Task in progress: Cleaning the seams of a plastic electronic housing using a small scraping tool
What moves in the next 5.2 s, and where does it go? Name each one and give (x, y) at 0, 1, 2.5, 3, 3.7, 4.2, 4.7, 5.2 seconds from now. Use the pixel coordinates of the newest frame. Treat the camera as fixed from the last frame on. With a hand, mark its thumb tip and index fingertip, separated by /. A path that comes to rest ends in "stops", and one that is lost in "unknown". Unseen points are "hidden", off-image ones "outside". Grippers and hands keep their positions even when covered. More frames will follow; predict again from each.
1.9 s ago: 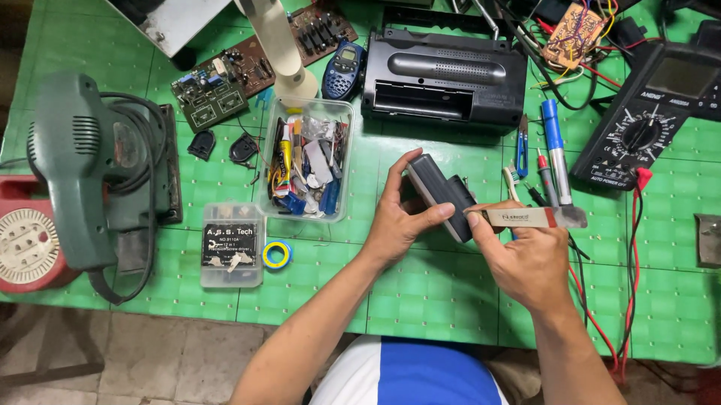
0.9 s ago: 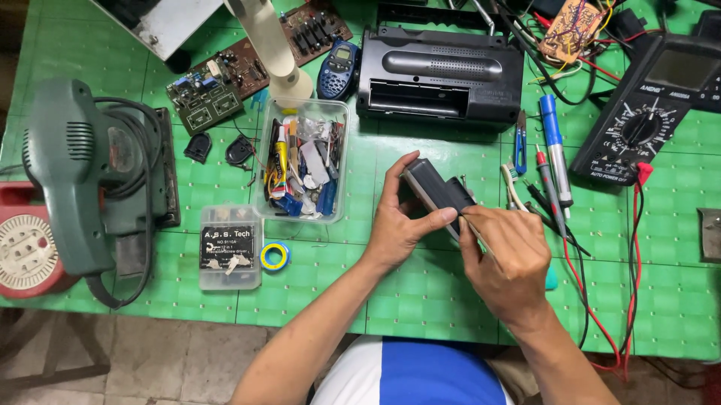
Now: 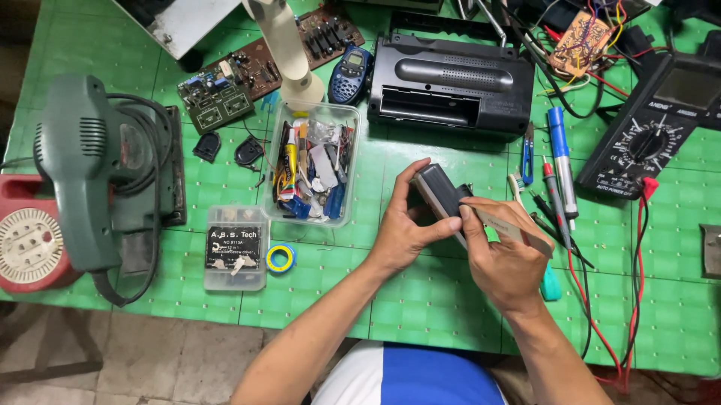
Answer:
flat metal scraping tool with red stripe: (507, 230) (481, 225) (492, 198) (508, 178) (503, 207) (510, 193) (509, 215) (475, 230)
right hand: (467, 201)/(463, 214) (458, 204)/(461, 212) (449, 173)/(453, 186) (456, 178)/(464, 188) (449, 192)/(459, 204) (458, 191)/(467, 204) (458, 200)/(465, 212) (462, 208)/(461, 217)

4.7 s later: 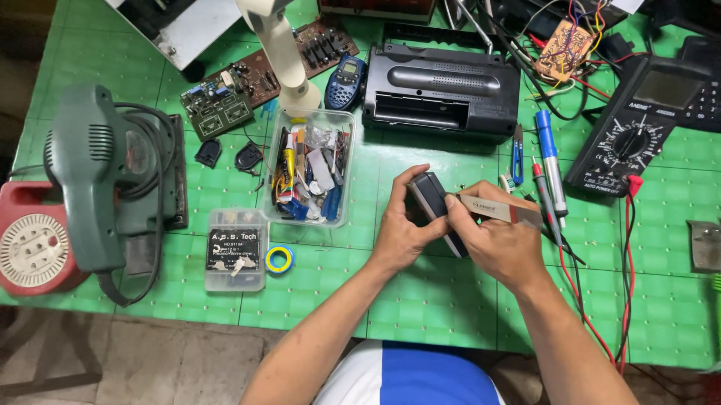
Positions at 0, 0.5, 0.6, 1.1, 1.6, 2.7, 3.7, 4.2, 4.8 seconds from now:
flat metal scraping tool with red stripe: (497, 210) (464, 224) (459, 230) (499, 213) (501, 192) (517, 246) (522, 231) (542, 262) (510, 273)
left hand: (452, 220)/(424, 168) (453, 216)/(424, 170) (453, 216)/(423, 169) (457, 221)/(423, 170) (454, 223)/(425, 170) (449, 217)/(416, 166) (447, 214)/(414, 166) (433, 202)/(405, 164) (428, 196)/(405, 165)
right hand: (449, 197)/(455, 208) (452, 203)/(451, 212) (450, 204)/(450, 211) (450, 196)/(454, 209) (453, 199)/(460, 207) (469, 231)/(474, 245) (470, 232)/(478, 241) (486, 238)/(489, 248) (464, 237)/(462, 245)

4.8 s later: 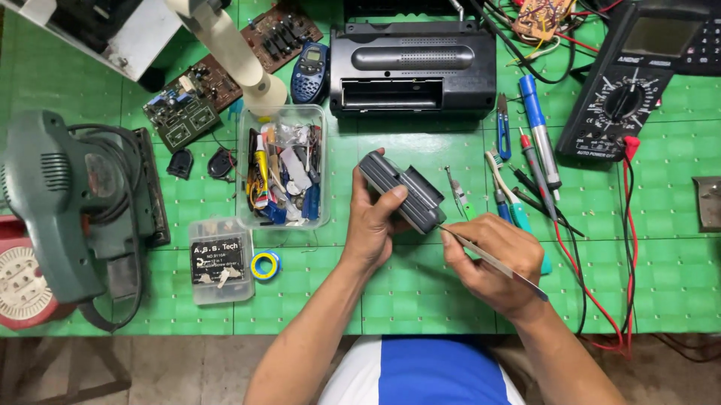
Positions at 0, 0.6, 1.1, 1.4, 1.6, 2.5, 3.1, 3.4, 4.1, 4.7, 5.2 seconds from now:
dark gray plastic electronic housing: (403, 190) (405, 190) (409, 191) (413, 193) (415, 195) (418, 195) (414, 197) (412, 195) (413, 195) (415, 199) (409, 194)
flat metal scraping tool with red stripe: (493, 262) (467, 260) (500, 261) (508, 258) (506, 254) (506, 252) (505, 235) (505, 238) (495, 238) (475, 249) (463, 272)
left hand: (405, 187)/(380, 154) (411, 191)/(375, 155) (415, 191)/(375, 153) (425, 196)/(381, 154) (428, 198)/(384, 154) (429, 198)/(385, 155) (431, 200)/(385, 155) (428, 197)/(382, 153) (430, 200)/(385, 155) (433, 204)/(386, 157) (420, 195)/(376, 153)
right hand: (443, 228)/(442, 237) (447, 230)/(450, 232) (457, 225)/(457, 231) (460, 227)/(463, 234) (459, 227)/(462, 236) (461, 226)/(463, 238) (461, 226)/(460, 234) (459, 224)/(456, 231) (457, 224)/(455, 234) (457, 230)/(455, 236) (446, 238)/(447, 233)

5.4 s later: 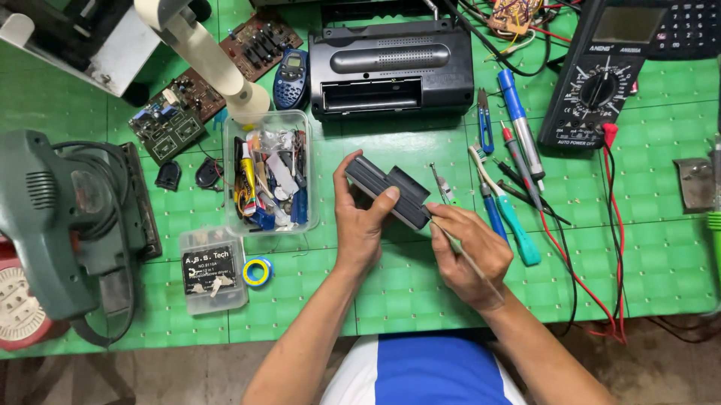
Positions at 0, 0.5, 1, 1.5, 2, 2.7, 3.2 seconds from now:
dark gray plastic electronic housing: (389, 191) (377, 185) (383, 187) (374, 185) stops
flat metal scraping tool with red stripe: (467, 261) (433, 264) (449, 252) (438, 256) (470, 211) (459, 221) (441, 254)
left hand: (397, 189)/(356, 155) (383, 179)/(354, 153) (385, 181)/(369, 155) (368, 177)/(364, 156) (349, 168)/(363, 157) (353, 169)/(369, 158) (355, 170)/(377, 160)
right hand: (431, 222)/(431, 223) (413, 225)/(414, 224) (415, 224)/(417, 224) (405, 221)/(405, 217) (417, 204)/(417, 205) (412, 208)/(409, 211) (414, 227)/(408, 226)

